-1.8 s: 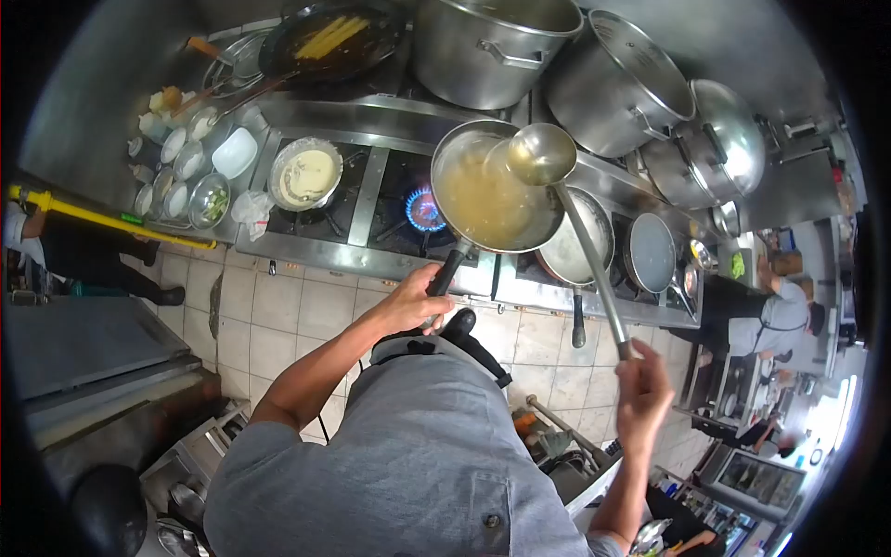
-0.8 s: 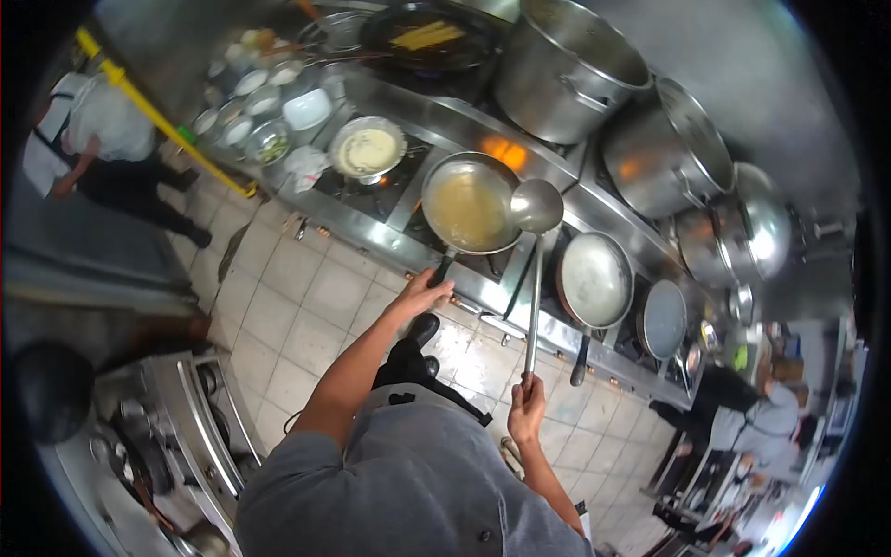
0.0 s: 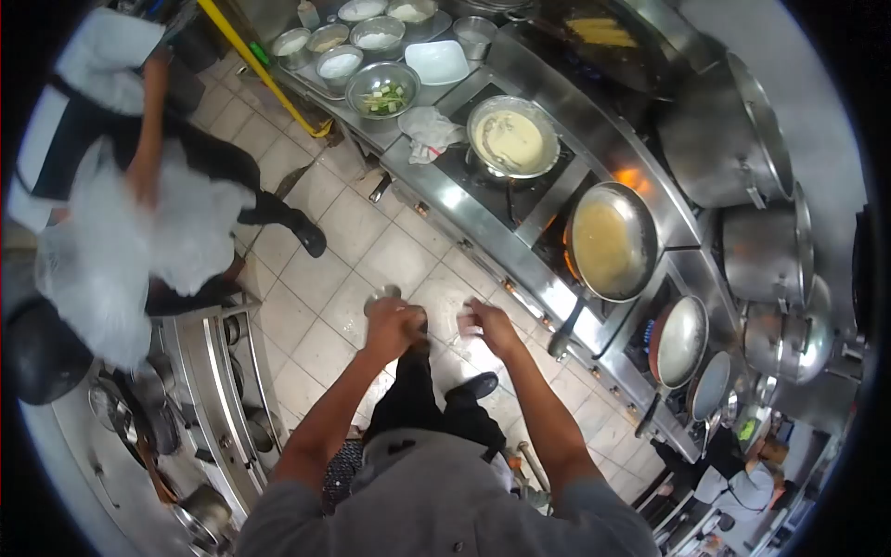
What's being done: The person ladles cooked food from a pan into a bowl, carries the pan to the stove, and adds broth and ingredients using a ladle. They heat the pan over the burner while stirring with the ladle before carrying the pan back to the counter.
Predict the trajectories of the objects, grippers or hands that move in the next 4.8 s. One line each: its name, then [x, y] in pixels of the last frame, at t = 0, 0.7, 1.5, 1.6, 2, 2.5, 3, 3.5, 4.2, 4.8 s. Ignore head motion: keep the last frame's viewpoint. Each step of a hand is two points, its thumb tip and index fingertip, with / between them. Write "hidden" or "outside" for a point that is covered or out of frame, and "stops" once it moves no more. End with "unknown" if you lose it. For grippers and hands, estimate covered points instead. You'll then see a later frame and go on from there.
long steel ladle with wooden handle: [388, 306] [354, 312] [284, 225] [281, 211] [207, 145] [180, 144] [176, 64] [170, 42] [188, 24] [201, 18]
small metal seasoning spoon: hidden hidden hidden hidden hidden [309, 29] [312, 16] [294, 13] [277, 10] [321, 20]
left hand: [423, 320]/[423, 315] [359, 307]/[361, 312] [290, 215]/[291, 229] [284, 202]/[283, 216] [196, 152]/[202, 153] [178, 135]/[178, 157] [167, 60]/[166, 78] [148, 42]/[164, 62] [154, 29]/[170, 46] [166, 18]/[182, 38]
right hand: [473, 299]/[461, 308] [458, 243]/[470, 244] [414, 250]/[418, 256] [414, 240]/[414, 246] [412, 221]/[411, 226] [316, 127]/[324, 122] [317, 33]/[319, 30] [297, 19]/[301, 27] [304, 8]/[302, 17] [341, 24]/[342, 32]

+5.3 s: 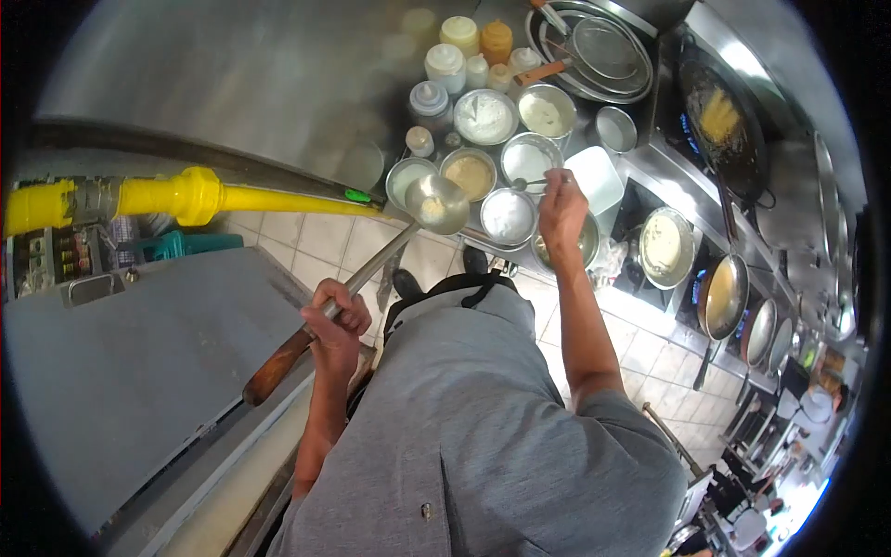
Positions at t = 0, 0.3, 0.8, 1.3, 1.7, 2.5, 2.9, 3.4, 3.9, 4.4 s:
long steel ladle with wooden handle: [369, 270] [373, 273] [378, 275] [379, 277] [385, 275] [468, 356] [612, 458] [650, 507] [725, 461] [750, 414]
small metal seasoning spoon: [530, 182] [527, 198] [530, 203] [524, 205] [519, 194] [472, 184] stops
left hand: [297, 311]/[344, 307] [297, 314]/[346, 311] [307, 313]/[353, 311] [308, 316]/[352, 312] [320, 310]/[361, 308] [430, 349]/[421, 348] [593, 447]/[593, 440] [587, 444]/[618, 431] [633, 438]/[643, 419] [693, 405]/[696, 386]
right hand: [556, 172]/[551, 174] [550, 186]/[546, 189] [568, 191]/[559, 197] [548, 195]/[542, 200] [541, 188]/[533, 190] [485, 404]/[487, 393] [573, 505]/[546, 491] [619, 517]/[611, 520] [693, 490]/[691, 477] [724, 449]/[724, 445]

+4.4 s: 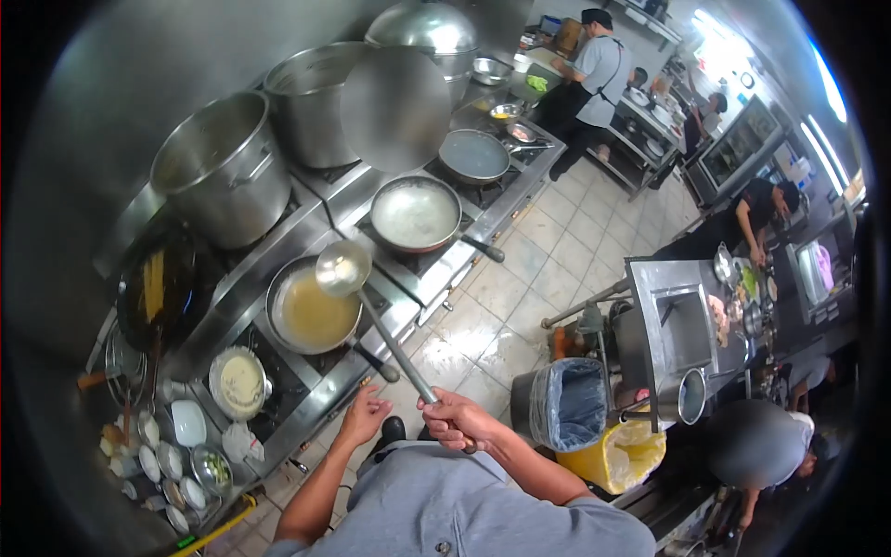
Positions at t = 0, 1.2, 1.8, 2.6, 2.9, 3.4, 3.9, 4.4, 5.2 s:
long steel ladle with wooden handle: [390, 341] [400, 290] [377, 325] [368, 334] [370, 341] [368, 319] [349, 336] [297, 364] [303, 362]
left hand: [392, 407]/[378, 389] [381, 369]/[378, 372] [373, 374]/[371, 382] [361, 379]/[369, 385] [352, 403]/[355, 407] [328, 443]/[310, 444] [182, 507]/[187, 526] [162, 499]/[159, 507] [149, 504]/[142, 513]
right hand: [429, 406]/[423, 404] [449, 328]/[441, 322] [413, 365]/[413, 364] [390, 368]/[394, 367] [395, 365]/[395, 372] [419, 344]/[418, 339] [395, 369]/[395, 360] [320, 397]/[323, 395] [326, 406]/[329, 403]

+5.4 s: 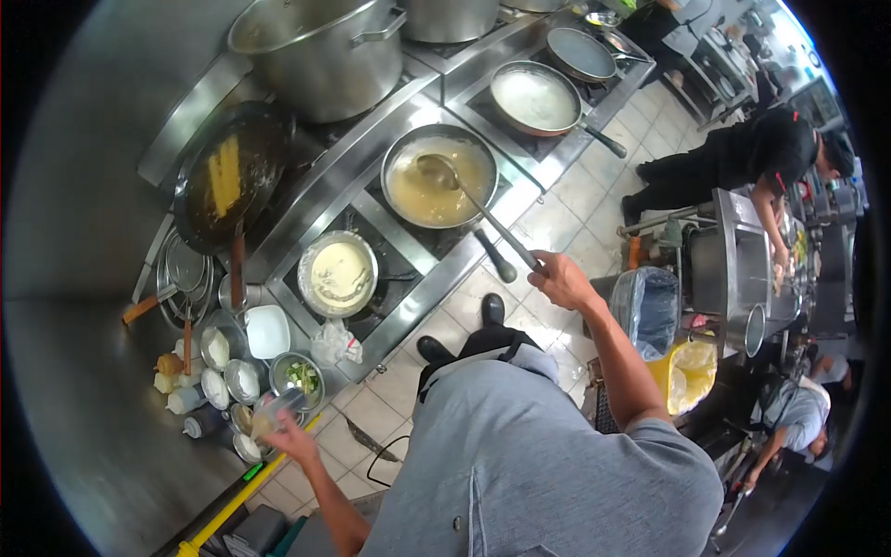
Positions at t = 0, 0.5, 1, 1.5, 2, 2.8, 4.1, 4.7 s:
long steel ladle with wooden handle: [491, 221] [528, 190] [542, 176] [534, 178] [535, 198] [481, 258] [536, 457] [611, 375]
small clear squeeze bottle of brown sauce: [277, 411] [411, 254] [417, 224] [411, 237] [420, 247] [250, 411] hidden hidden
left hand: [277, 412]/[259, 407] [426, 244]/[397, 235] [417, 231]/[406, 218] [412, 249]/[402, 234] [431, 247]/[402, 234] [265, 400]/[236, 401] [291, 417]/[269, 414] [763, 240]/[819, 213]
right hand: [532, 276]/[531, 265] [573, 236]/[567, 226] [590, 218]/[580, 209] [580, 214]/[568, 203] [565, 235]/[556, 216] [491, 317]/[501, 289] [519, 453]/[522, 458] [597, 396]/[595, 404]

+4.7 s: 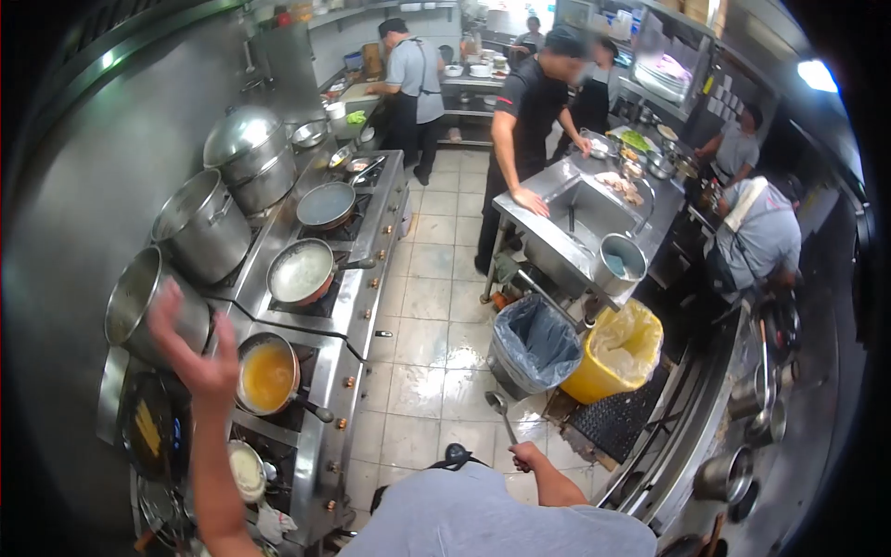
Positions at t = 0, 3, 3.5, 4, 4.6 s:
long steel ladle with wooden handle: [507, 425] hidden hidden hidden [481, 431]

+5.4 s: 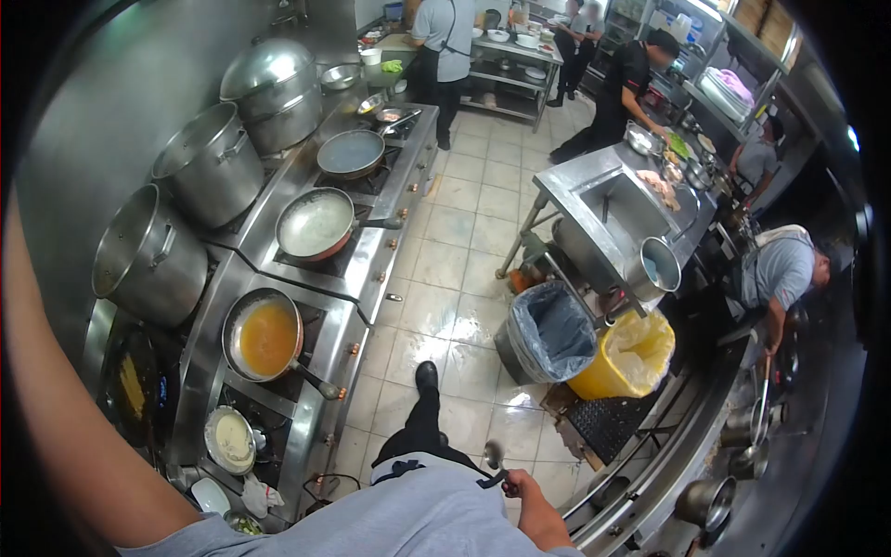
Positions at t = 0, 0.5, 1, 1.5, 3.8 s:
long steel ladle with wooden handle: [500, 468] [498, 439] [492, 466] [495, 450] [489, 460]
right hand: [500, 473]/[505, 477] [496, 456]/[499, 466] [491, 472]/[491, 480] [494, 463]/[489, 461] [485, 470]/[485, 475]

